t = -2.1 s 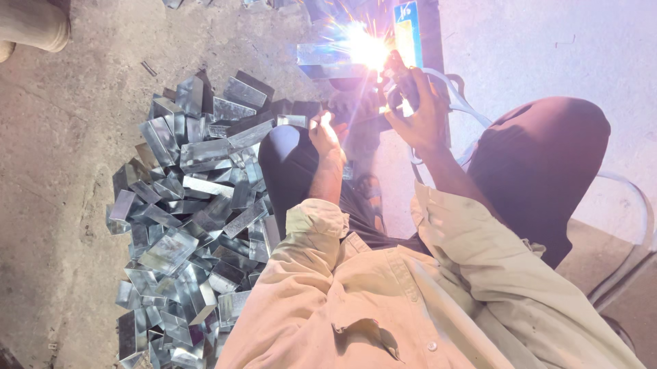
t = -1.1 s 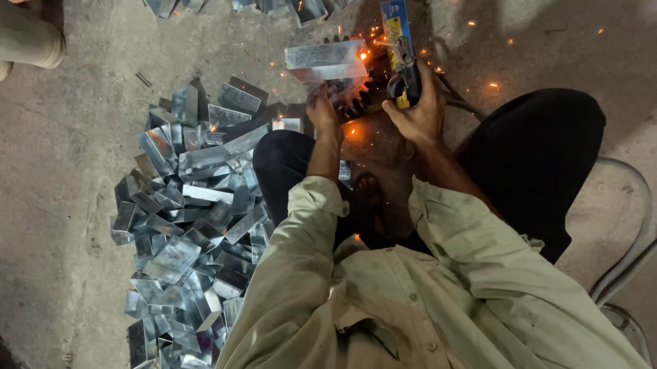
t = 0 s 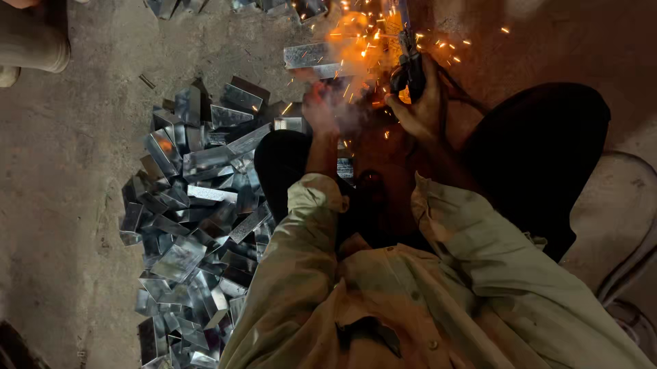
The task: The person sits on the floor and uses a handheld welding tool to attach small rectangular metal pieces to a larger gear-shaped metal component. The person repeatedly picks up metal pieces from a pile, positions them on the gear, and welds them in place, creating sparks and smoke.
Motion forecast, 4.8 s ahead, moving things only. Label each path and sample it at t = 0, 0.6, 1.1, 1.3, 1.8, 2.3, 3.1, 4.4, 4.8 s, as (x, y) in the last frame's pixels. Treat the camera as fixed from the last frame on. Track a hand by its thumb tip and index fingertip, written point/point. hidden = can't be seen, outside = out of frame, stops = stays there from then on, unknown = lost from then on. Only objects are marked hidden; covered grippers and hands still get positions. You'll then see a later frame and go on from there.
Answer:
rectangular sheet-metal box: (320, 62) (332, 67) (328, 73) (335, 70) (340, 75) (334, 75) (334, 75) (318, 53) (318, 57)
left hand: (312, 83)/(321, 82) (323, 54)/(329, 50) (336, 78)/(340, 57) (347, 60)/(350, 51) (315, 84)/(311, 72) (300, 102)/(296, 92) (296, 92)/(287, 80) (317, 53)/(307, 49) (314, 60)/(299, 63)
right hand: (388, 96)/(417, 54) (396, 92)/(427, 50) (396, 96)/(427, 54) (393, 98)/(424, 55) (388, 104)/(413, 61) (386, 106)/(402, 68) (395, 91)/(420, 53) (395, 94)/(425, 56) (389, 101)/(415, 63)

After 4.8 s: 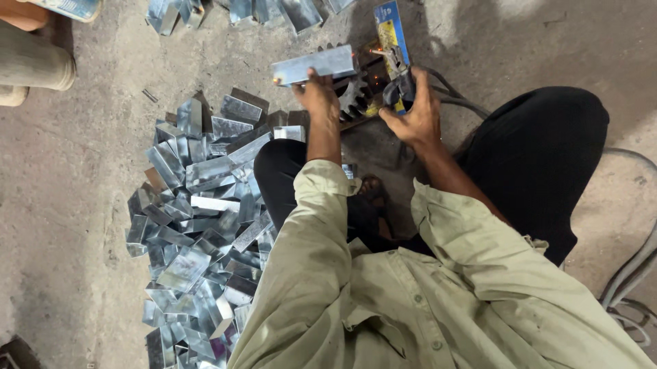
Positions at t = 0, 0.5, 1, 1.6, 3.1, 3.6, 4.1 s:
black welding electrode holder: (401, 82) (390, 82) (385, 83) (390, 82) hidden (412, 74) (421, 66)
left hand: (310, 70)/(296, 72) (318, 74)/(318, 80) (326, 120)/(326, 116) (319, 116)/(317, 115) (319, 118)/(318, 114) (311, 62)/(314, 62) unknown
right hand: (383, 108)/(407, 70) (374, 110)/(399, 64) (372, 111)/(391, 65) (376, 107)/(396, 64) (379, 104)/(396, 64) (389, 94)/(419, 53) (398, 88)/(431, 49)

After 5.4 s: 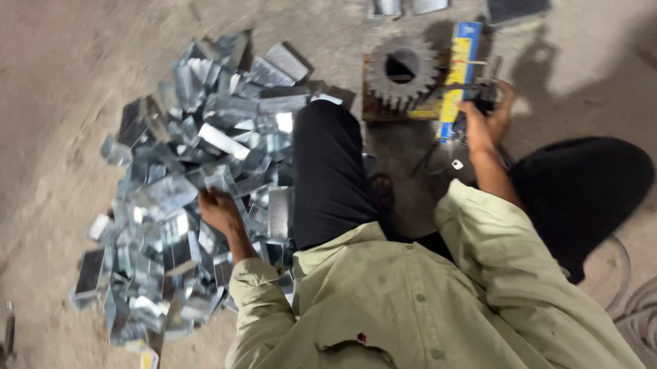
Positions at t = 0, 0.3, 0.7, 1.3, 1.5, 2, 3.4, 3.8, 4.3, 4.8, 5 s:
black welding electrode holder: (483, 105) (472, 106) (482, 90) (467, 74) (465, 72) (467, 71) (482, 75) (486, 81) (469, 80) stops
rectangular sheet-metal box: (218, 187) (319, 43) (405, 51) (412, 52) (415, 49) (415, 49) (415, 49) (402, 31) (412, 39) (416, 37) (416, 37)
left hand: (215, 190)/(218, 193) (317, 27)/(316, 34) (429, 36)/(426, 35) (376, 83)/(369, 59) (369, 75)/(362, 59) (362, 66)/(355, 56) (417, 54)/(403, 12) (399, 29)/(389, 21) (391, 51)/(386, 56) (354, 85)/(356, 87) (354, 85)/(354, 86)
right hand: (464, 104)/(497, 81) (465, 101)/(489, 82) (454, 105)/(503, 75) (436, 94)/(485, 59) (435, 94)/(484, 59) (437, 94)/(485, 58) (452, 90)/(504, 59) (455, 97)/(507, 66) (443, 106)/(488, 66) (442, 104)/(484, 66) (445, 101)/(482, 65)

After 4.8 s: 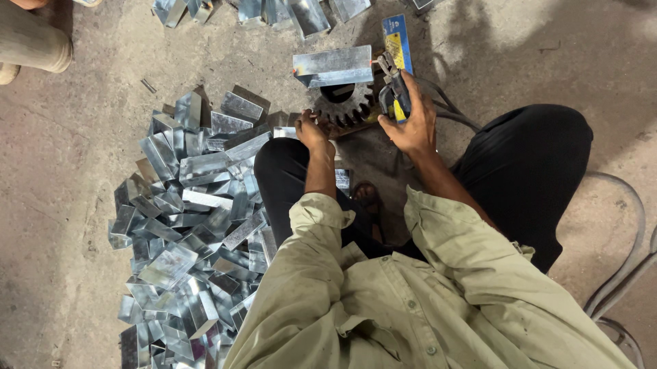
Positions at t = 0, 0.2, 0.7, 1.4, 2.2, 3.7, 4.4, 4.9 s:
black welding electrode holder: (396, 88) (396, 87) (400, 86) (407, 84) (405, 84) (414, 90) (422, 78) (407, 81)
rectangular sheet-metal box: (333, 67) (333, 67) (333, 64) (334, 61) (347, 67) hidden (346, 65) (334, 74)
left hand: (305, 113)/(309, 112) (305, 113)/(308, 112) (306, 112)/(313, 111) (335, 65)/(338, 60) (345, 68)/(351, 51) (316, 107)/(315, 96) (349, 76)/(335, 58) (333, 69)/(321, 69)
right hand: (382, 115)/(406, 71) (383, 113)/(402, 72) (384, 114)/(407, 69) (386, 110)/(420, 65) (384, 111)/(417, 67) (388, 101)/(421, 62) (395, 100)/(436, 61) (387, 111)/(417, 70)

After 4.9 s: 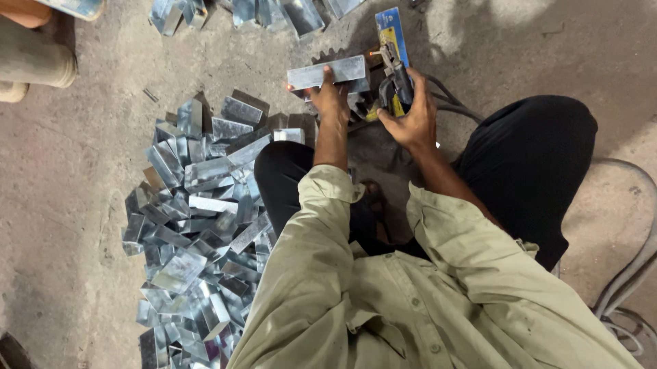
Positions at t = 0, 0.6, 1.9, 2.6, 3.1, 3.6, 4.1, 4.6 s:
black welding electrode holder: (398, 80) (393, 94) (393, 98) (410, 87) (414, 87) (406, 94) (406, 95) (396, 96)
rectangular sheet-metal box: hidden hidden hidden hidden hidden hidden (282, 241) (239, 216)
left hand: (327, 71)/(316, 72) (320, 123)/(322, 122) (322, 123)/(323, 125) (320, 101)/(322, 97) outside (248, 199)/(229, 199) (288, 253)/(281, 257) (228, 227)/(220, 223)
right hand: (381, 111)/(408, 69) (381, 120)/(402, 86) (381, 120)/(395, 88) (394, 107)/(415, 77) (394, 103)/(425, 77) (388, 111)/(421, 79) (388, 115)/(414, 82) (385, 116)/(410, 80)

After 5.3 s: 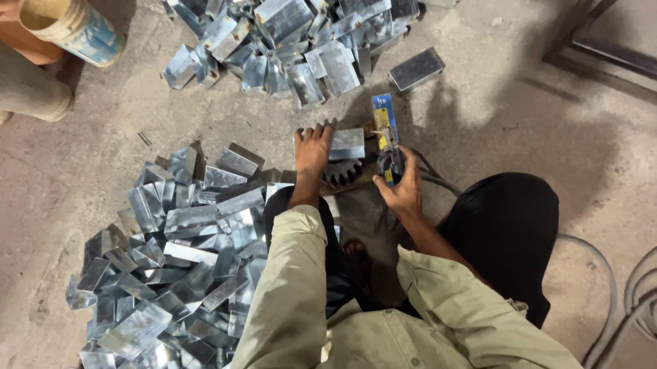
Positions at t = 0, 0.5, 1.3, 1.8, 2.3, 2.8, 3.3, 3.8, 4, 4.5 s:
left hand: (325, 138)/(327, 128) (321, 167)/(317, 141) (312, 180)/(309, 170) (311, 179)/(309, 171) (310, 181)/(308, 172) (310, 181)/(308, 172) (322, 150)/(319, 146) (322, 131)/(323, 124) (336, 130)/(338, 129) (326, 154)/(328, 142)
right hand: (376, 177)/(401, 147) (374, 180)/(392, 150) (377, 181)/(395, 149) (375, 183)/(391, 150) (376, 181)/(388, 151) (379, 179)/(399, 146) (382, 176)/(404, 145) (386, 174)/(415, 145) (379, 173)/(408, 144) (374, 170)/(401, 139)

